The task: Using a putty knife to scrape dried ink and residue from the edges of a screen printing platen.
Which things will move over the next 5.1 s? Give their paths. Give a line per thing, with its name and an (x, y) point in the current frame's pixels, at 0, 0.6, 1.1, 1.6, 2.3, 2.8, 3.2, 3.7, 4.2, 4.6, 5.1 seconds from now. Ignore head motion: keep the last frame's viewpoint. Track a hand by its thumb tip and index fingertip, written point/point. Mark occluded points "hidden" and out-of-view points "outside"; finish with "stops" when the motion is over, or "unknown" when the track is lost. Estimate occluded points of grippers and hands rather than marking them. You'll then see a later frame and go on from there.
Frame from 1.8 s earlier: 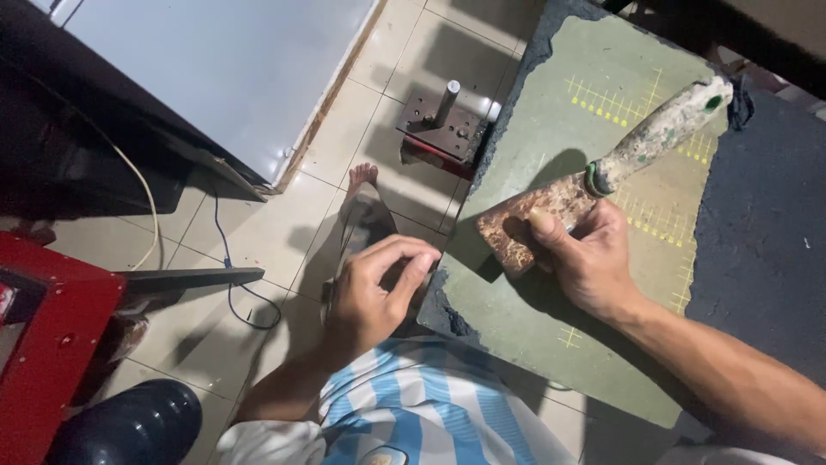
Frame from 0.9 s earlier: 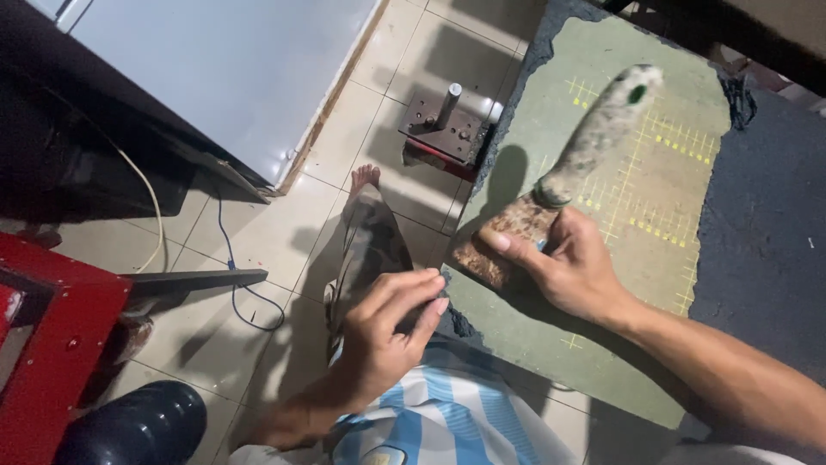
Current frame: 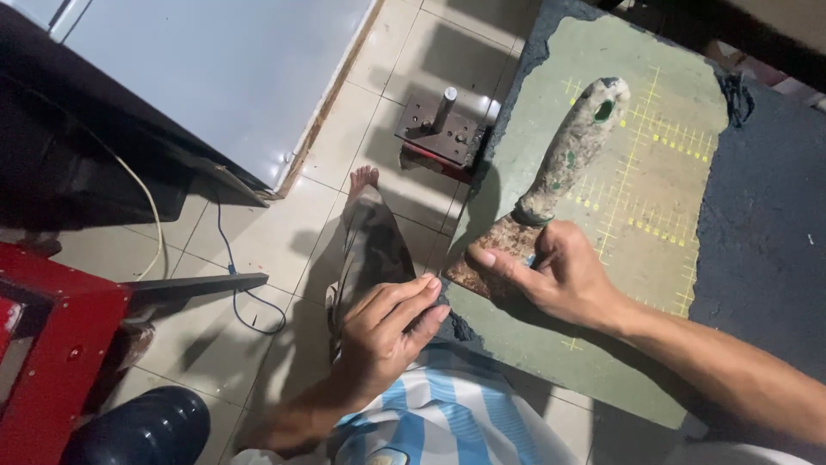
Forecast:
putty knife with paint-stained white and green handle: (539, 200) (537, 197) (534, 202) (540, 200) (538, 205) (538, 198) (538, 195) (530, 194) (529, 192) (530, 196) (600, 175)
left hand: (441, 307)/(437, 285) (440, 308)/(431, 278) (438, 310)/(432, 285) (438, 313)/(436, 290) (442, 316)/(438, 295) (441, 317)/(439, 297) (445, 312)/(424, 282) (455, 340)/(426, 269) (463, 355)/(431, 279) (457, 366)/(432, 266) (433, 343)/(457, 274)
right hand: (493, 259)/(548, 278) (495, 254)/(543, 267) (493, 263)/(545, 272) (487, 258)/(495, 268) (494, 266)/(542, 279) (484, 259)/(510, 274) (484, 257)/(488, 253) (484, 255)/(538, 264) (486, 256)/(539, 264) (487, 259)/(540, 270) (530, 203)/(548, 235)

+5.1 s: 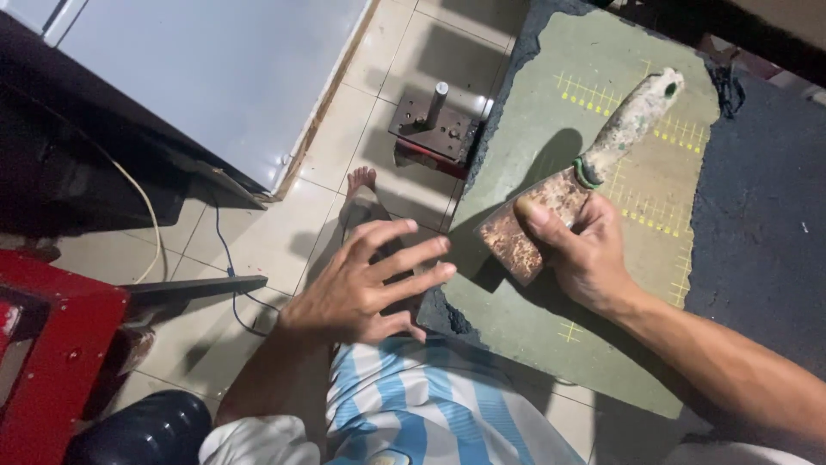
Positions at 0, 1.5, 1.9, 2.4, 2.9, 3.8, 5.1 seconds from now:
putty knife with paint-stained white and green handle: (591, 169) (690, 200) (640, 364) (605, 377) (602, 362) (602, 358) (675, 366)
left hand: (428, 341)/(452, 271) (445, 353)/(473, 307) (449, 345)/(458, 313) (447, 329)/(448, 320) (461, 343)/(464, 305) (470, 347)/(474, 268) (460, 352)/(466, 326)
right hand: (522, 199)/(541, 231) (590, 222)/(575, 189) (549, 337)/(547, 329) (534, 348)/(510, 336) (535, 352)/(503, 336) (517, 337)/(503, 334) (567, 340)/(563, 317)

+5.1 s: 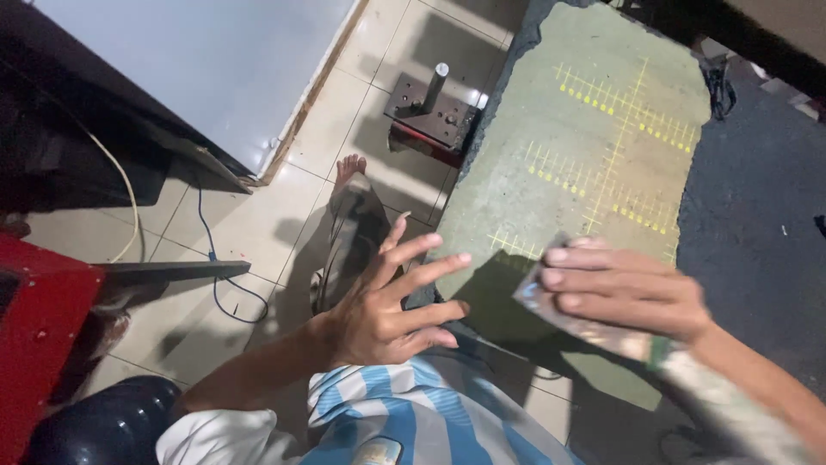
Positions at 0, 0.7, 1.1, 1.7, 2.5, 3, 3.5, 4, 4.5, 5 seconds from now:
putty knife with paint-stained white and green handle: (671, 359) (594, 247) (572, 246) (572, 253) (568, 252) (564, 248) (561, 242) (556, 243) stops
left hand: (455, 340)/(461, 313) (496, 294)/(506, 273) (488, 298)/(496, 281) (488, 310)/(492, 291) (485, 310)/(488, 295) (483, 309)/(484, 293) (487, 304)/(493, 290) (479, 308)/(484, 287) (482, 304)/(490, 290) (479, 315)/(478, 294)
right hand: (563, 331)/(561, 307) (527, 295)/(552, 270) (510, 323)/(543, 268) (515, 323)/(533, 283) (513, 320)/(534, 280) (511, 321)/(529, 273) (520, 323)/(560, 263) (510, 321)/(536, 262) (517, 321)/(546, 263) (510, 324)/(531, 272)

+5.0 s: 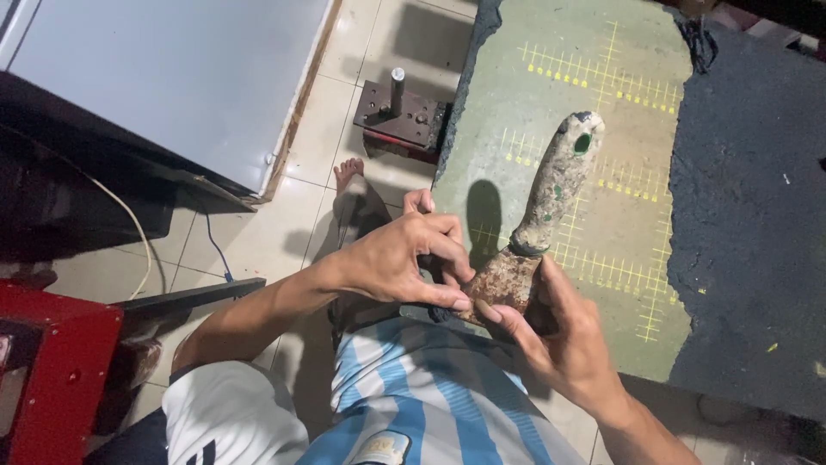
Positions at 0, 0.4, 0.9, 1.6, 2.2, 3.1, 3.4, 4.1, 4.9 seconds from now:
putty knife with paint-stained white and green handle: (532, 234) (541, 229) (669, 379) (573, 378) (556, 355) (544, 337) (539, 339) (572, 312) (563, 324)
small dark lump of dried ink: (439, 314) (439, 314) (439, 314) (439, 314) (408, 280) (409, 283) (408, 279) (401, 274) (402, 283)
left hand: (461, 310)/(460, 289) (463, 296)/(470, 281) (435, 341)/(449, 299) (418, 319)/(428, 297) (416, 316)/(404, 305) (416, 315)/(417, 296) (418, 317)/(416, 298) (410, 305)/(423, 291) (418, 303)/(408, 291)
right hand: (495, 314)/(510, 260) (501, 308)/(524, 247) (553, 335)/(597, 328) (513, 347)/(482, 325) (491, 331)/(463, 316) (480, 334)/(450, 301) (472, 335)/(446, 301) (474, 307)/(462, 286) (476, 293)/(467, 282)

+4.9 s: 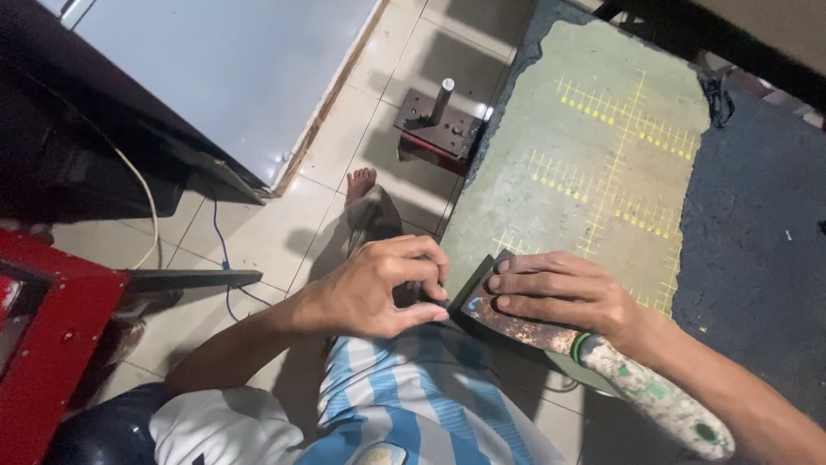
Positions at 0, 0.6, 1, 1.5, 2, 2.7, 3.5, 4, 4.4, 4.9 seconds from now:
putty knife with paint-stained white and green handle: (594, 353) (583, 355) (583, 361) (647, 308) (582, 195) (588, 201) (624, 197) (625, 197) (622, 192) (610, 209)
small dark lump of dried ink: (432, 294) (434, 297) (436, 273) (437, 271) (439, 269) (439, 277) (440, 287) (440, 282) (448, 271) (448, 285)
left hand: (444, 316)/(435, 303) (445, 310)/(442, 291) (444, 299)/(438, 291) (443, 287)/(434, 254) (446, 275)/(436, 254) (449, 297)/(446, 275) (451, 310)/(451, 247) (453, 297)/(437, 278) (457, 281)/(444, 271) (445, 282)/(451, 270)
right hand: (508, 313)/(499, 301) (514, 316)/(497, 294) (516, 319)/(497, 301) (564, 308)/(565, 302) (535, 253)/(542, 246) (536, 256)/(543, 251) (566, 243)/(569, 235) (576, 247)/(580, 241) (571, 246)/(575, 239) (555, 272)/(561, 254)

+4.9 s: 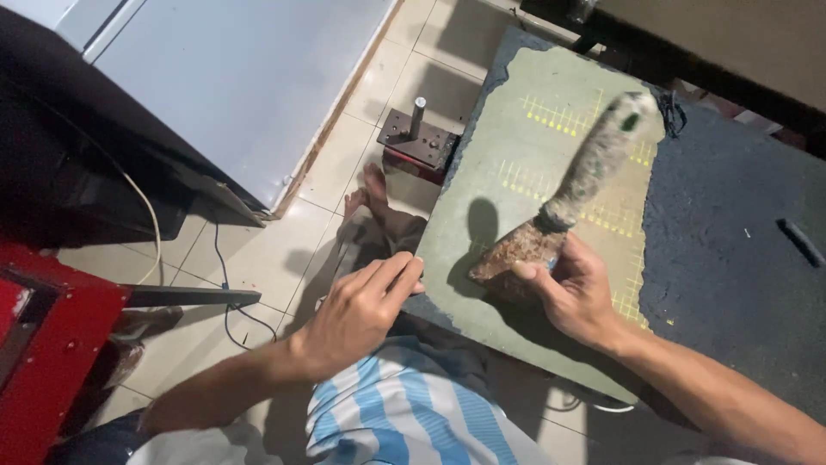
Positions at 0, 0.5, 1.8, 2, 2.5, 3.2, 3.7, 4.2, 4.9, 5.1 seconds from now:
putty knife with paint-stained white and green handle: (563, 207) (637, 250) (545, 220) (543, 219) (537, 221) (540, 222) (536, 215) (536, 214) (534, 209) (532, 209)
left hand: (417, 276)/(422, 265) (402, 275)/(405, 235) (426, 178)/(442, 162) (430, 179)/(446, 167) (428, 177)/(442, 175) (424, 177)/(440, 172) (425, 177)/(440, 174) stops
right hand: (519, 267)/(525, 251) (553, 257)/(555, 235) (489, 209)/(470, 192) (485, 208)/(468, 192) (483, 209)/(465, 190) (483, 214)/(465, 189) (480, 204)/(467, 185) (483, 209)/(467, 183) (496, 205)/(465, 179) (489, 208)/(464, 179)

